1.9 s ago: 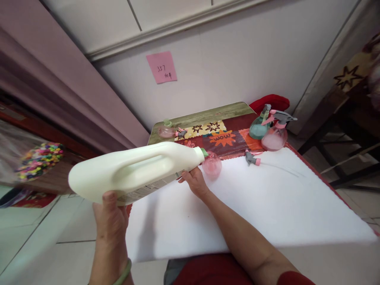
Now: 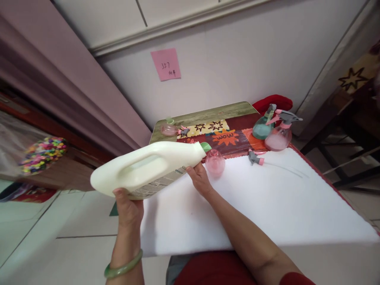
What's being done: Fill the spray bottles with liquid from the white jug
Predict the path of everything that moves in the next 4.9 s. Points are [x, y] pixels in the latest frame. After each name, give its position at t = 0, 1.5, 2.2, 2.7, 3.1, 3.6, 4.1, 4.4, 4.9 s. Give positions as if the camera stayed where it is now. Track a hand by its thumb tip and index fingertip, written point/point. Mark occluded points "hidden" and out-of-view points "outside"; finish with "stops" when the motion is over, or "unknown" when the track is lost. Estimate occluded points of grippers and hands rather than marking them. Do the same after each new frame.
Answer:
white jug with green spout: [148, 169] [141, 167] stops
translucent pink bottle: [215, 164] [215, 164] [217, 161] [218, 196] [210, 203] [210, 198] [212, 201] [212, 202] [206, 204]
pink and grey spray head: [256, 158] [255, 158] [307, 117] hidden [227, 146] [243, 164] [255, 170] [262, 179] [248, 169]
right hand: [185, 167]/[185, 160] [255, 160]/[256, 156] [296, 129]/[291, 128] unknown

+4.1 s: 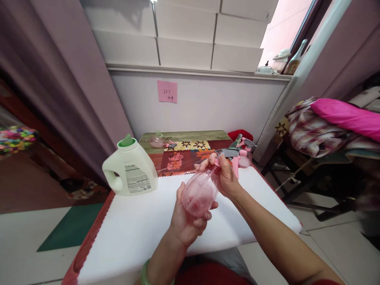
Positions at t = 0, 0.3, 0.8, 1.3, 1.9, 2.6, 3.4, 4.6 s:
translucent pink bottle: [200, 192] [200, 193] [197, 189] [198, 189] [201, 185] [183, 179] [225, 155] [225, 156]
pink and grey spray head: [230, 156] [233, 156] [227, 155] [224, 158] [229, 155] [193, 151] [229, 143] [228, 144]
left hand: [185, 181]/[211, 194] [184, 182]/[212, 199] [182, 185]/[196, 184] [209, 203]/[199, 196] [204, 195]/[194, 179] [195, 189]/[166, 176] [199, 200]/[194, 187] [192, 198]/[183, 185]
right hand: [222, 153]/[212, 165] [222, 155]/[213, 166] [215, 152]/[210, 164] [211, 153]/[209, 165] [215, 152]/[211, 162] [179, 190]/[190, 167] [218, 157]/[230, 152] [167, 149]/[170, 145]

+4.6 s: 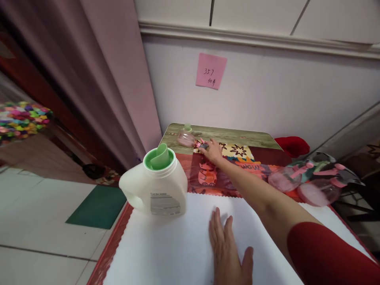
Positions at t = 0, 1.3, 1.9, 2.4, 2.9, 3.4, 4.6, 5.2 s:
translucent pink bottle: [186, 139] [226, 210] [258, 264] [258, 269] [272, 277] [250, 279] [243, 196] [246, 202]
pink and grey spray head: [202, 146] [309, 210] outside outside outside outside [289, 209] [289, 209]
left hand: [242, 246]/[229, 218] [278, 268]/[243, 232] outside [274, 282]/outside outside outside [261, 218]/[247, 191] [253, 238]/[229, 206]
right hand: [200, 149]/[204, 144] outside/[378, 216] [344, 264]/[326, 270] outside outside outside [297, 247]/[308, 227] outside/[319, 254]

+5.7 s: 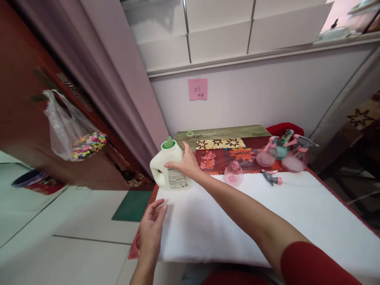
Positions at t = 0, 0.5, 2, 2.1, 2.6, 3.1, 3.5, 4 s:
white jug with green spout: [172, 168] hidden [178, 182] [179, 179] [180, 175] [181, 171] stops
left hand: [168, 204]/[163, 201] [162, 191]/[160, 192] [180, 199]/[166, 184] [181, 196]/[167, 181] [182, 190]/[167, 175] [182, 188]/[167, 173] stops

